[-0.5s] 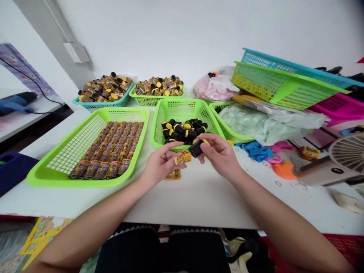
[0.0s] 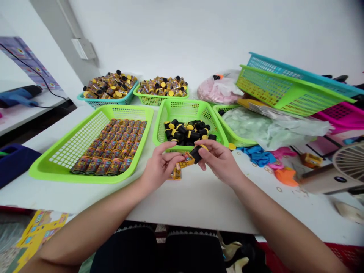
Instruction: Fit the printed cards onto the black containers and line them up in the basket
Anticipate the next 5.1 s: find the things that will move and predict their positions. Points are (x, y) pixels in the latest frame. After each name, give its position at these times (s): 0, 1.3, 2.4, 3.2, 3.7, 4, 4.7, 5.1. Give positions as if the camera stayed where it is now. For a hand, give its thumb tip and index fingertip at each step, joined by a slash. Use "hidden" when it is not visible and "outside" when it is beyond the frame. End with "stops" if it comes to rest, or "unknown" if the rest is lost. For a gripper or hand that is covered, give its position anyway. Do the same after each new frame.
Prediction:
black container with yellow lid: (197, 153) (189, 162) (181, 164) (71, 154) (72, 157) (72, 159) (72, 163) (72, 163)
yellow printed card sleeve: (186, 160) (177, 163) (180, 166) (70, 155) (70, 157) (71, 159) (72, 163) (72, 163)
black container with yellow lid: hidden hidden hidden hidden hidden (215, 138) (208, 151) (204, 151)
yellow printed card sleeve: (174, 174) (174, 174) (174, 174) (174, 174) (174, 174) (174, 174) (174, 174) (179, 181)
left hand: (182, 159)/(174, 144) (190, 174)/(186, 149) (195, 175)/(183, 150) (81, 152)/(79, 152) (70, 158)/(73, 156) (73, 154)/(77, 143) unknown
right hand: (200, 150)/(196, 144) (191, 169)/(188, 166) (181, 176)/(177, 158) (171, 135)/(168, 125) (173, 134)/(179, 136) (208, 120)/(211, 131) (211, 146)/(214, 140) (208, 151)/(207, 143)

